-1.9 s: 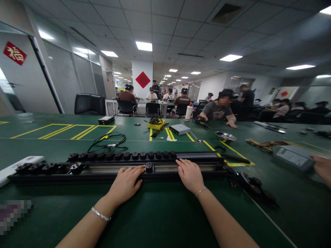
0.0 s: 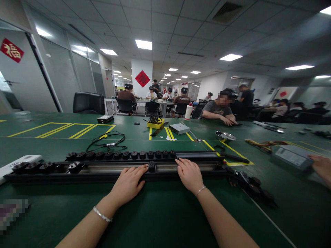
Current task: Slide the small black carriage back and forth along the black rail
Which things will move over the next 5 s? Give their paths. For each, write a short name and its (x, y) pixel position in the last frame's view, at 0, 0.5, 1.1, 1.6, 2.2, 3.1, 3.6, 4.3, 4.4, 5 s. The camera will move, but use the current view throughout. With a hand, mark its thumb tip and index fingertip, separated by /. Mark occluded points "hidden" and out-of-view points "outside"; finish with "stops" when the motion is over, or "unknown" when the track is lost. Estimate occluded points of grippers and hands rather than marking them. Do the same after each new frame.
small black carriage: (152, 167) (152, 166) (153, 167) (155, 167) (156, 166) (156, 166) (157, 167) (159, 166) stops
right hand: (180, 166)/(176, 160) (179, 166)/(176, 160) (179, 166)/(175, 160) (175, 169)/(170, 162) (165, 177)/(161, 168) (167, 178)/(160, 168) (167, 178)/(161, 168) stops

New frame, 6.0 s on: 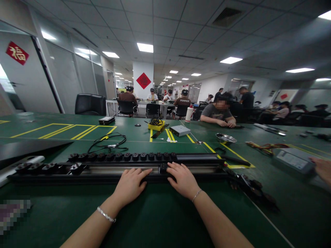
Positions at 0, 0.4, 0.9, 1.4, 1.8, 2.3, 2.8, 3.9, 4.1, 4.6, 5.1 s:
right hand: (170, 178)/(165, 172) (170, 179)/(167, 174) (170, 177)/(167, 174) (170, 178)/(168, 174) (171, 178)/(168, 174) (171, 178)/(168, 175) (170, 174)/(169, 175) (171, 172)/(169, 173) stops

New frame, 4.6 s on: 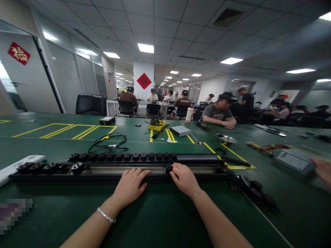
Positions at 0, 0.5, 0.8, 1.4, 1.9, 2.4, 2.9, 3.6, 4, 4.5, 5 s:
right hand: (172, 172)/(170, 173) (173, 172)/(172, 174) (174, 171)/(172, 174) (175, 171)/(173, 175) (175, 171)/(173, 175) (173, 171)/(173, 164) stops

